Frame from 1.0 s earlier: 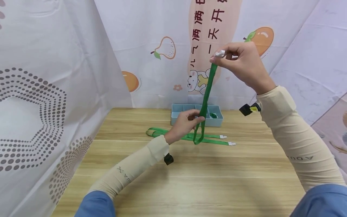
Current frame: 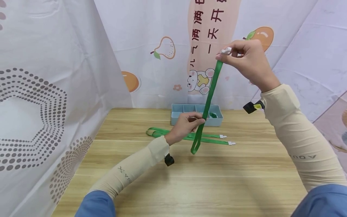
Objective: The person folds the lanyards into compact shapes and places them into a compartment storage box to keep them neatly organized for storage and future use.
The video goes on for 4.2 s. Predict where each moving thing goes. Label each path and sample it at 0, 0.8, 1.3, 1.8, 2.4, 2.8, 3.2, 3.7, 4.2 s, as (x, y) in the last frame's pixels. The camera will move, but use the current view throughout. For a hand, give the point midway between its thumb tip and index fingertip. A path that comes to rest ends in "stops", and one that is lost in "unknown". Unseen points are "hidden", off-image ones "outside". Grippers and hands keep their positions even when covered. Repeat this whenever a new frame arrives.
green lanyard with white clip: (207, 107) (205, 122) (202, 118) (204, 116) (207, 115) (204, 113) (202, 113) stops
left hand: (204, 121) (206, 114) (208, 103) (209, 100) (211, 97) (210, 95) (208, 94) stops
right hand: (219, 55) (219, 101) (208, 122) (202, 129) (204, 126) (201, 127) (196, 129) (191, 134) (192, 128)

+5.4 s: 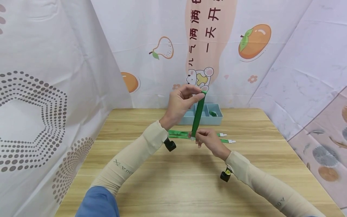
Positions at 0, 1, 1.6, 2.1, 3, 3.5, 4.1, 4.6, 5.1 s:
left hand: (201, 92) (203, 93) (203, 93) (201, 96) (196, 119) (199, 121) (201, 124) (200, 126) (196, 126)
right hand: (190, 135) (194, 117) (193, 119) (195, 117) (203, 102) (203, 102) (204, 101) (205, 104) (198, 117)

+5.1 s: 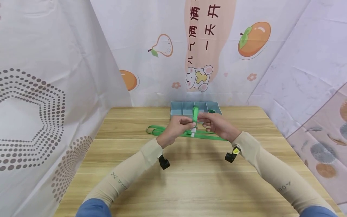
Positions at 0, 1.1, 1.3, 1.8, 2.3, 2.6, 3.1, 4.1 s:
green lanyard with white clip: (195, 117) (197, 122) (197, 122) (196, 123) (197, 124) (198, 122) (197, 122) (194, 124)
right hand: (197, 115) (199, 117) (199, 119) (199, 122) (200, 121) (200, 119) (198, 123) (194, 126)

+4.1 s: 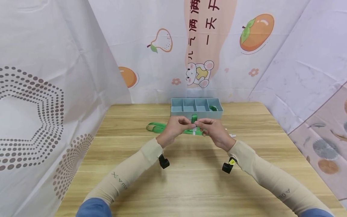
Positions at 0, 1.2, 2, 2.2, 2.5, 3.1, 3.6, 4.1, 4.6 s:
green lanyard with white clip: (194, 121) (194, 125) (194, 129) (194, 129) (195, 124) (202, 106) (201, 99) stops
left hand: (194, 126) (171, 112) stops
right hand: (194, 123) (195, 128) (194, 132) (194, 132) (196, 127) (202, 109) (201, 101) stops

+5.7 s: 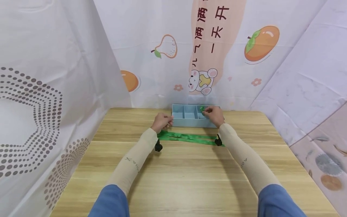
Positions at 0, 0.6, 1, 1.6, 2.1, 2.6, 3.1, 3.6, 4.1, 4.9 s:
left hand: (172, 119) (172, 119) (172, 119) (172, 119) (172, 119) (172, 119) (172, 120) (171, 120) (173, 131) (165, 142)
right hand: (203, 112) (202, 115) (202, 115) (201, 116) (202, 116) (201, 116) (205, 114) (205, 127) (206, 142) (210, 147)

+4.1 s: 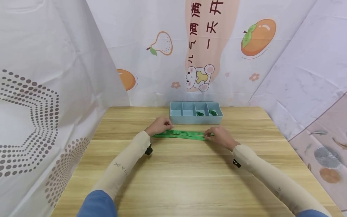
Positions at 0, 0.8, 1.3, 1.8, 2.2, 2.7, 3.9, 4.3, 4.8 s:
green lanyard with white clip: (187, 137) (186, 138) (186, 139) (185, 140) (184, 139) (180, 130) (184, 128) (187, 133) (207, 137)
left hand: (171, 128) (163, 139) (162, 139) (156, 135) (150, 123) (138, 114) (141, 122) (142, 139) (158, 143)
right hand: (204, 139) (208, 144) (209, 144) (211, 146) (218, 153) (221, 145) (224, 136) (227, 124) (216, 105)

